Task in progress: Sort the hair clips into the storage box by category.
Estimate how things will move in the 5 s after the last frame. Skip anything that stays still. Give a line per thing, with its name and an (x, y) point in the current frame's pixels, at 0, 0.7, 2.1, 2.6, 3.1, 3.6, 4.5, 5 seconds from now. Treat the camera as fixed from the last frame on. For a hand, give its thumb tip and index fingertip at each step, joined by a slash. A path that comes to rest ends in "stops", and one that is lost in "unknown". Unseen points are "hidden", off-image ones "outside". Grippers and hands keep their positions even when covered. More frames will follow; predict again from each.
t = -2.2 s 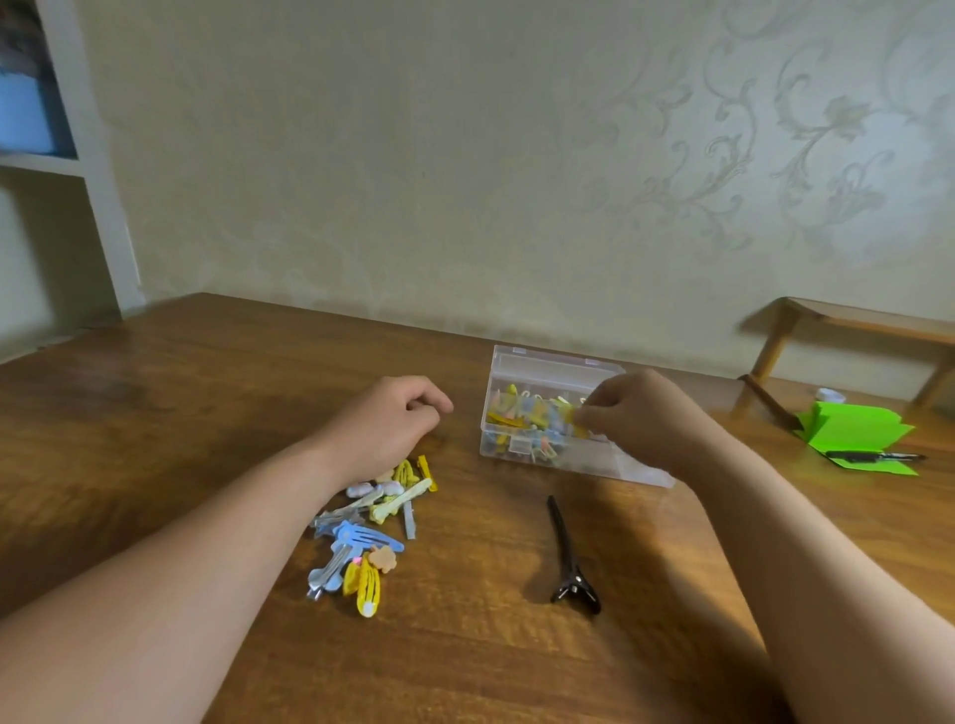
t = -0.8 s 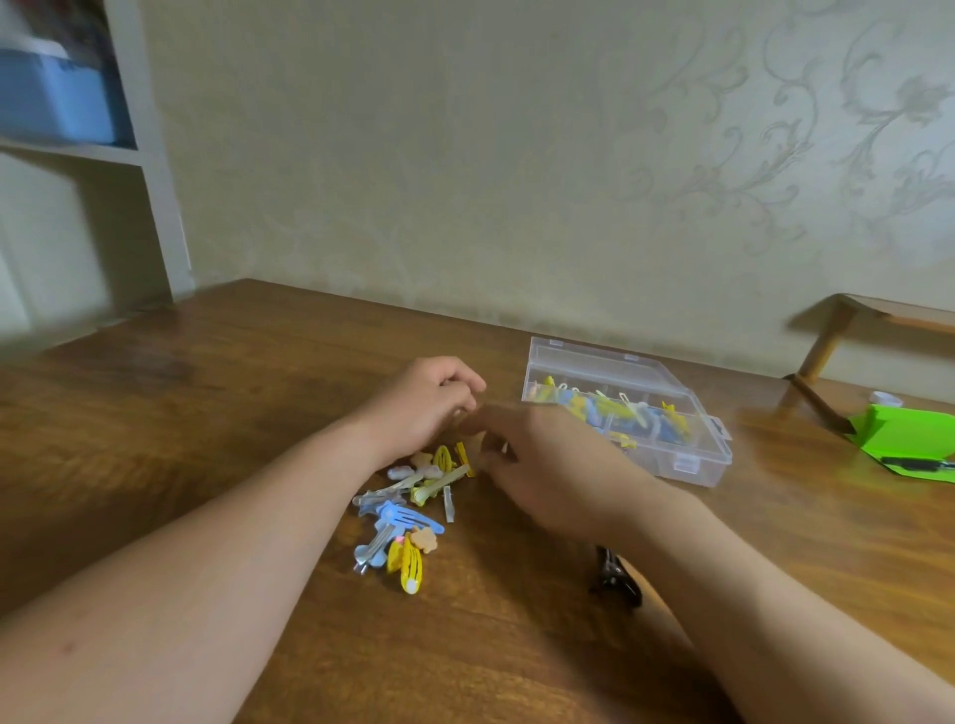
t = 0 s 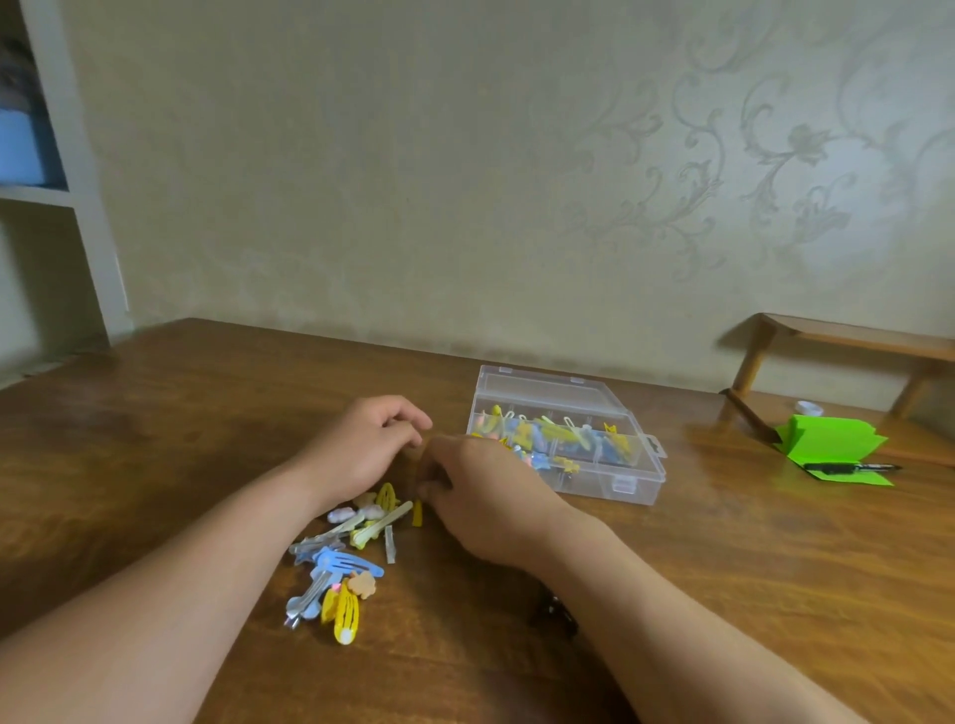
narrow yellow bar clip: (418, 511) (421, 506) (583, 480) (583, 480) (583, 480) (583, 480) hidden hidden
long pale yellow-green clip: (380, 524) (380, 524) (380, 524) (388, 529) (572, 391) (592, 467) hidden hidden
yellow snap clip: (386, 499) (386, 499) (386, 499) (386, 499) (386, 499) (386, 499) (396, 505) (404, 509)
left hand: (410, 430)/(435, 428) (397, 433)/(426, 431) (396, 434)/(426, 434) (404, 431)/(433, 428) (406, 426)/(436, 424) (408, 425)/(435, 423) (397, 408)/(426, 425) (399, 409)/(428, 426)
right hand: (426, 479)/(417, 470) (440, 497)/(446, 504) (426, 487)/(397, 480) (412, 519)/(397, 510) (575, 408)/(580, 409) (590, 453)/(616, 469) (409, 506)/(375, 490) (415, 508)/(406, 501)

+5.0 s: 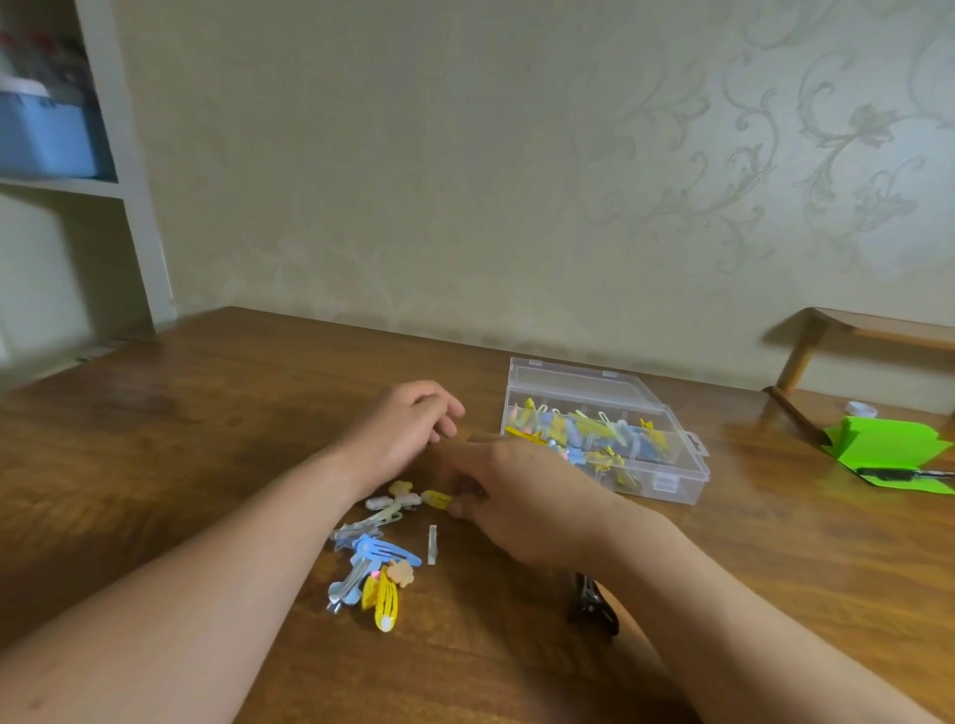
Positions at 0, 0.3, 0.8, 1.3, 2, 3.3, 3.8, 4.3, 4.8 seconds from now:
yellow snap clip: (440, 500) (565, 374) (611, 446) (609, 462) hidden hidden hidden hidden hidden
yellow star clip: hidden (440, 499) (440, 499) (440, 499) hidden hidden (631, 391) (655, 436) (655, 436)
right hand: (451, 499)/(442, 492) (568, 380)/(569, 384) (624, 443)/(615, 440) (611, 433)/(610, 442) (444, 494)/(438, 487) (466, 472)/(472, 479) (642, 387)/(627, 383) (663, 413)/(640, 424) (514, 423)/(486, 423)

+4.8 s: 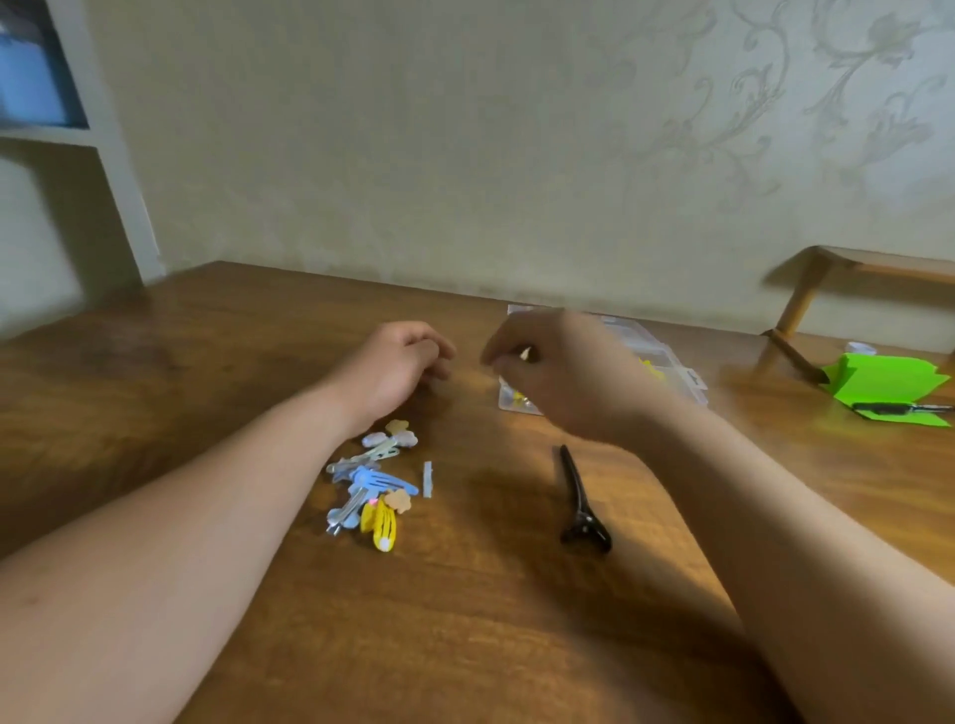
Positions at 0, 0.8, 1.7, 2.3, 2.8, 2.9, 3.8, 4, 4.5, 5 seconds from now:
pale blue bar clip: (428, 479) (511, 366) (619, 387) hidden hidden hidden hidden hidden hidden hidden
white cloud clip: (389, 439) (389, 439) (389, 439) (389, 439) (389, 439) (389, 439) (630, 313) (658, 345) (637, 392) hidden
pale yellow flower clip: (397, 427) (397, 427) (397, 427) (397, 427) (418, 433) (479, 450) stops
right hand: (508, 358)/(480, 359) (523, 367)/(529, 362) (621, 381)/(627, 387) (459, 413)/(431, 390) (438, 443)/(417, 417) (415, 451)/(394, 410) (648, 325)/(637, 331) (663, 344)/(667, 364) (632, 389)/(672, 406) (485, 426)/(476, 414)

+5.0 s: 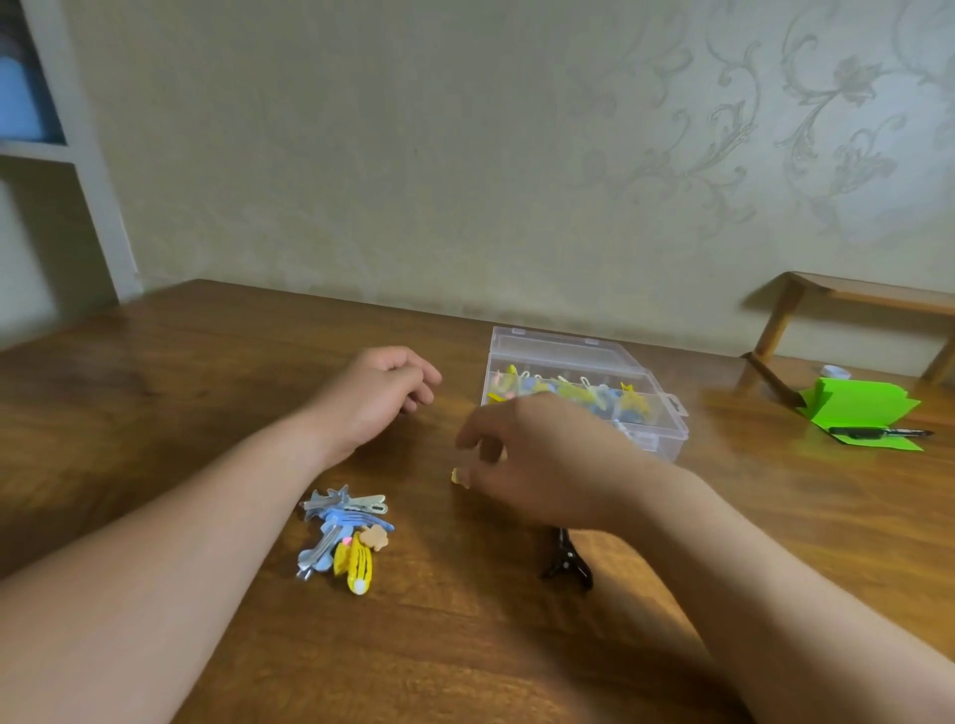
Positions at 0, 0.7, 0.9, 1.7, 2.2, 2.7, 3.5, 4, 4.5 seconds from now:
pale yellow flower clip: (458, 476) hidden hidden (623, 391) hidden hidden hidden hidden hidden
mint green slotted clip: (366, 503) (366, 503) (366, 503) (366, 503) (366, 503) (378, 489) (640, 408) (636, 431) hidden
right hand: (466, 457)/(457, 443) (464, 464)/(467, 462) (498, 404)/(496, 402) (626, 401)/(630, 412) (427, 449)/(419, 449) (409, 473)/(403, 476) (653, 406)/(658, 408) (633, 415)/(651, 422) (573, 370)/(585, 386)

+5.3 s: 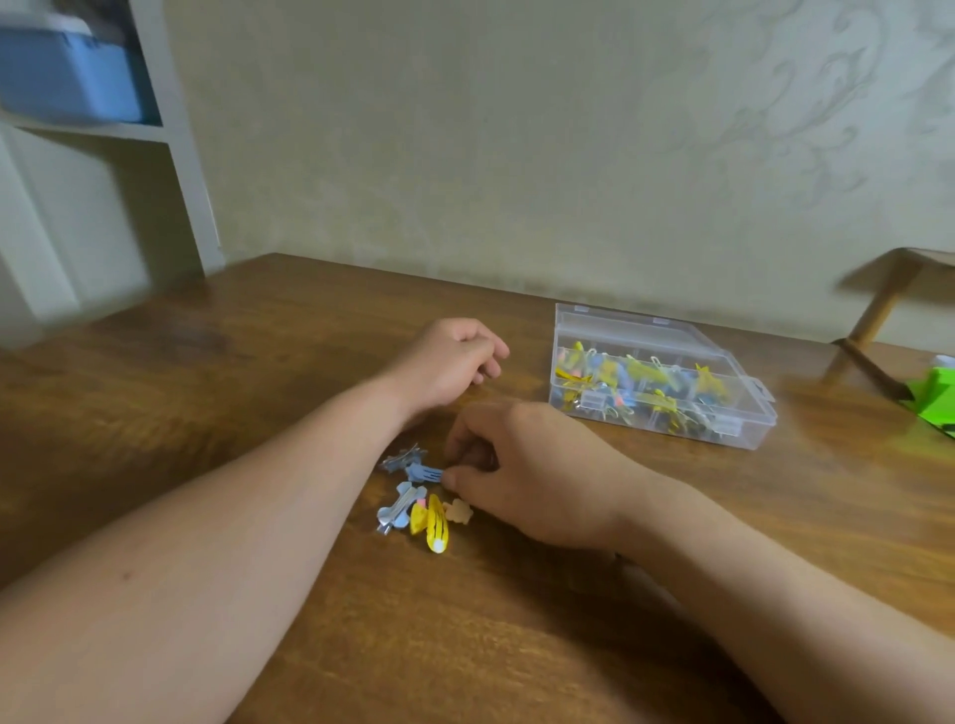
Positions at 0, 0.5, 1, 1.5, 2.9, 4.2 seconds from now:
blue snap clip: (431, 475) (423, 474) (608, 328) (713, 394) hidden hidden
left hand: (478, 346)/(503, 359) (478, 347)/(505, 359) (478, 345)/(504, 354) (477, 348)/(506, 357) (484, 335)/(488, 334) (484, 335)/(489, 331)
right hand: (449, 468)/(450, 462) (435, 467)/(427, 458) (618, 334)/(617, 344) (738, 396)/(747, 404) (446, 518)/(436, 497) (539, 397)/(529, 402)

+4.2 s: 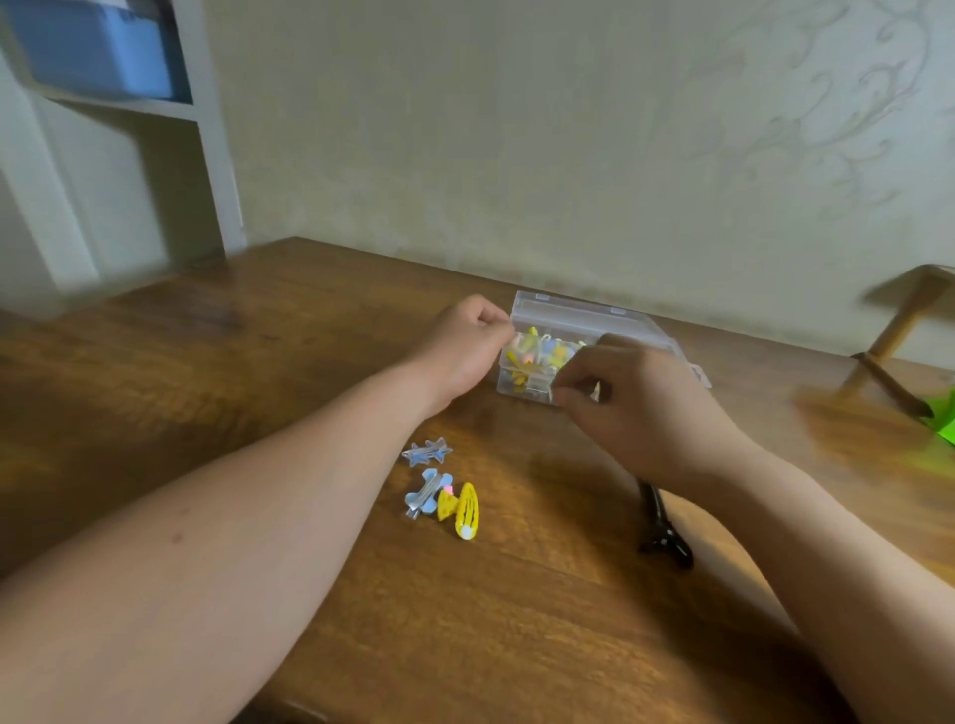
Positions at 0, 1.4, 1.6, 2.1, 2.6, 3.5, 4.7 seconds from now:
yellow snap clip with white tip: (467, 511) (667, 320) (674, 370) hidden hidden hidden hidden
yellow triangle clip with pink tip: (448, 503) (448, 503) (448, 503) (448, 503) (448, 503) (622, 370) (610, 394)
right hand: (565, 393)/(555, 397) (675, 323)/(673, 316) (685, 366)/(667, 358) (676, 377)/(665, 384) (569, 394)/(556, 398) (633, 363)/(634, 368) (448, 490)/(426, 477)

